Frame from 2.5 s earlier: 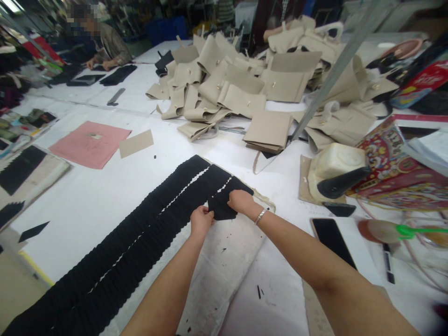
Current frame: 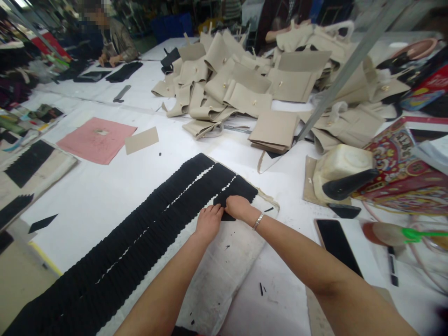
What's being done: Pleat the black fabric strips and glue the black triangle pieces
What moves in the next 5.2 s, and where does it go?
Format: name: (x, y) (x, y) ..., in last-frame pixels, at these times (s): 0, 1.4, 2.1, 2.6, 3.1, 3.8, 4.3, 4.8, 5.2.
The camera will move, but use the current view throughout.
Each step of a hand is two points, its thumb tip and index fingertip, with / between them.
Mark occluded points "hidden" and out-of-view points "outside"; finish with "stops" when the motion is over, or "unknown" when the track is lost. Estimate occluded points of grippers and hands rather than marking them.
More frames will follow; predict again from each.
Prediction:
bunch of black triangle fabric pieces: (184, 331) (184, 331) (184, 331) outside (166, 334) outside outside outside (172, 329)
left hand: (219, 216)/(225, 209) (229, 228)/(225, 211) (203, 221)/(199, 209) outside outside outside outside outside outside
right hand: (227, 207)/(229, 207) (234, 218)/(237, 216) (230, 218)/(237, 214) outside outside outside outside outside outside

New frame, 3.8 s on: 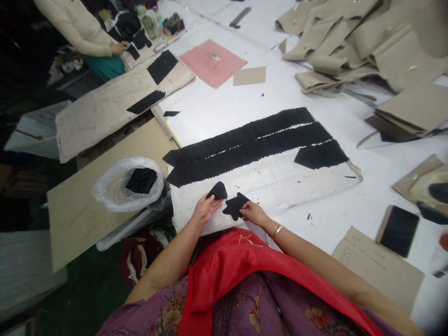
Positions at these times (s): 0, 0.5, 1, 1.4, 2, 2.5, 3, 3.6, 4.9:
bunch of black triangle fabric pieces: (230, 202) (237, 206) (240, 208) (238, 207) (235, 206) (236, 202) (228, 203) (231, 202) (220, 204)
left hand: (215, 195)/(214, 194) (226, 217)/(225, 215) (230, 211)/(228, 205) (234, 207)/(232, 200) (229, 204)/(228, 203) (227, 203)/(226, 197) (226, 203)/(227, 202) (215, 196)/(217, 195) (210, 204)/(211, 198)
right hand: (240, 211)/(242, 212) (232, 211)/(235, 218) (242, 213)/(244, 218) (243, 210)/(243, 206) (250, 207)/(251, 207) (249, 202)/(246, 202) (230, 206)/(235, 212) (240, 197)/(243, 202) (245, 208)/(242, 206)

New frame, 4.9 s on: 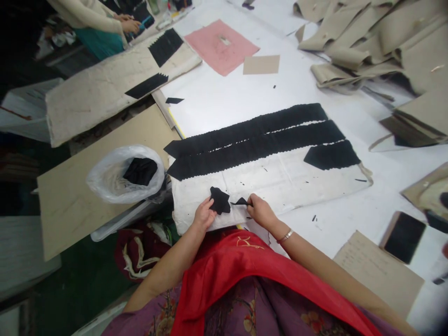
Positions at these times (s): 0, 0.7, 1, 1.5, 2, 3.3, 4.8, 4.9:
bunch of black triangle fabric pieces: (223, 201) (234, 198) (231, 197) (232, 201) (235, 206) (248, 204) (237, 212) (237, 212)
left hand: (214, 200)/(215, 194) (226, 198)/(226, 193) (226, 195)/(229, 193) (229, 196)/(230, 194) (232, 202)/(234, 199) (248, 210)/(248, 199) (242, 214)/(240, 210) (240, 214)/(238, 209)
right hand: (251, 207)/(248, 204) (247, 197)/(248, 199) (236, 207)/(235, 205) (242, 213)/(238, 211) (239, 196)/(245, 182) (251, 212)/(251, 200) (246, 205)/(244, 202) (242, 210)/(239, 212)

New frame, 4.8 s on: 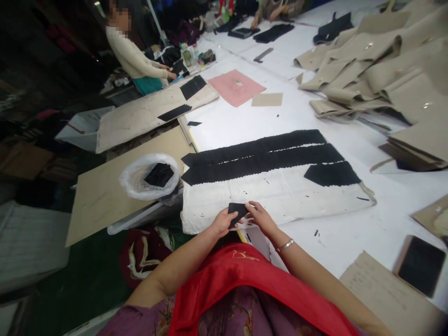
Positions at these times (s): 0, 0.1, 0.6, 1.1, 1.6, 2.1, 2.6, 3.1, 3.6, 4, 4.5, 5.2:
bunch of black triangle fabric pieces: (237, 212) (237, 211) (225, 201) (228, 194) (279, 190) (313, 185) (322, 180) (323, 175) (319, 176) stops
left hand: (241, 212)/(240, 210) (240, 212)/(239, 209) (222, 203)/(223, 198) (227, 195)/(228, 194) (279, 194)/(276, 193) (317, 188)/(311, 187) (321, 180)/(318, 180) (319, 175)/(317, 175) (315, 176)/(314, 177) (314, 176)/(313, 176) (314, 176)/(311, 177) (311, 175)/(308, 175)
right hand: (245, 205)/(245, 205) (242, 208)/(240, 213) (226, 198)/(228, 204) (229, 197)/(232, 202) (281, 195)/(286, 201) (317, 190)/(321, 192) (325, 182)/(331, 185) (330, 177)/(331, 180) stops

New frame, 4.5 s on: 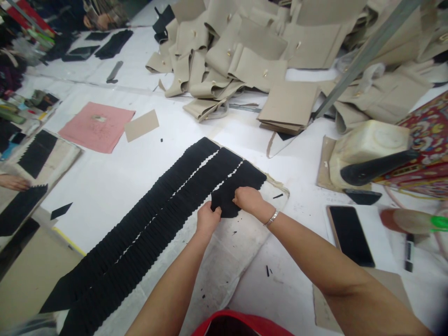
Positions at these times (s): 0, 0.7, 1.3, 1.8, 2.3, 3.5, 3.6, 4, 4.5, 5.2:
left hand: (219, 208)/(219, 208) (217, 207)/(215, 207) (216, 208)/(215, 210) (216, 208)/(215, 211) (215, 209)/(215, 211) (214, 210)/(213, 211) (214, 210)/(213, 211) (214, 210)/(213, 212) stops
right hand: (235, 200)/(238, 199) (236, 201)/(238, 198) (237, 200)/(238, 198) (237, 200)/(239, 199) (232, 202)/(234, 201) (228, 205)/(231, 207) (228, 205)/(232, 207) (236, 207)/(238, 211) (232, 205)/(234, 206) (228, 203)/(232, 204)

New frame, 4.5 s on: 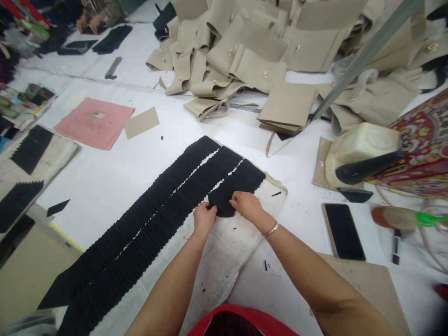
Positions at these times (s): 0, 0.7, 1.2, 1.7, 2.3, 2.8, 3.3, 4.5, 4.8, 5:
bunch of black triangle fabric pieces: (222, 203) (221, 204) (219, 206) (218, 205) (217, 206) (217, 207) stops
left hand: (215, 207)/(214, 210) (215, 207)/(212, 212) (212, 209)/(209, 214) (212, 209)/(209, 214) (211, 210)/(207, 214) (210, 211)/(207, 215) (210, 211)/(206, 215) (207, 212)/(204, 216) stops
right hand: (232, 202)/(235, 203) (228, 201)/(233, 201) (228, 201)/(233, 200) (223, 201)/(229, 200) (224, 201)/(228, 201) (223, 201)/(228, 201) stops

